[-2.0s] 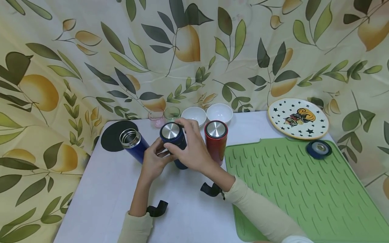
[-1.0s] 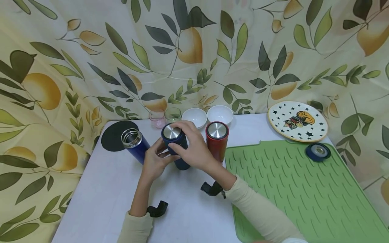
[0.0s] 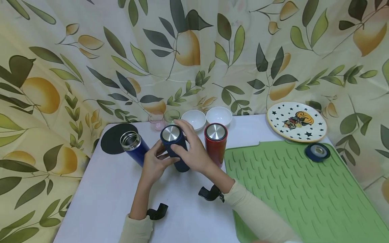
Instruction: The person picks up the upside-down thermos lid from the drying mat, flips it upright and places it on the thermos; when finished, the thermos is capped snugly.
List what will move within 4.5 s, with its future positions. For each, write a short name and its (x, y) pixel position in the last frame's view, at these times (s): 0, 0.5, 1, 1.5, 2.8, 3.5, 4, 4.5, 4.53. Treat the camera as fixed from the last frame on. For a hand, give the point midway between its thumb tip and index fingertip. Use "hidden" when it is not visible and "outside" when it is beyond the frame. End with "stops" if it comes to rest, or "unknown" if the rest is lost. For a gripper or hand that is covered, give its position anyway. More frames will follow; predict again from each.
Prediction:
right hand: (180, 132) (178, 136) (179, 136) (179, 136) (177, 137) stops

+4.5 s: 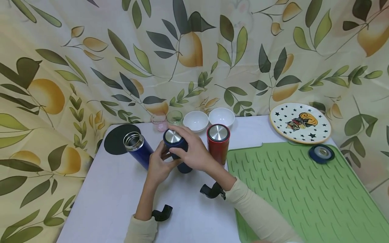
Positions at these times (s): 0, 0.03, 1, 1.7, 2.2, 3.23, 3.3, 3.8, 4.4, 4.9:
left hand: (185, 149) (185, 148) (186, 149) (185, 150) (186, 150) (183, 150) (183, 148) (192, 154) (291, 172) (303, 166)
right hand: (176, 137) (176, 137) (177, 138) (178, 138) (179, 140) (179, 140) (180, 140) (312, 115) (339, 143) (324, 147)

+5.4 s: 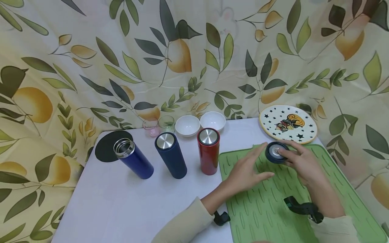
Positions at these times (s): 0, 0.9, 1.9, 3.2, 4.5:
glossy blue thermos lid with black top: (277, 153) (250, 162) (248, 156) (248, 158) (167, 128)
left hand: (276, 158) (255, 166) (248, 154) (253, 156) (121, 146)
right hand: (283, 144) (256, 153) (255, 152) (255, 152) (170, 132)

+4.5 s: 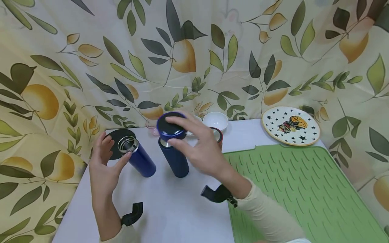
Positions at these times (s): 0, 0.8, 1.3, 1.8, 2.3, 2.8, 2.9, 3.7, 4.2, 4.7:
glossy blue thermos lid with black top: (172, 126) (123, 146) (124, 142) stops
left hand: (126, 144) (138, 154) stops
right hand: (175, 130) (125, 145) (127, 142) (128, 145) (130, 145) (132, 141) (132, 142) (130, 144) (131, 141) (131, 139)

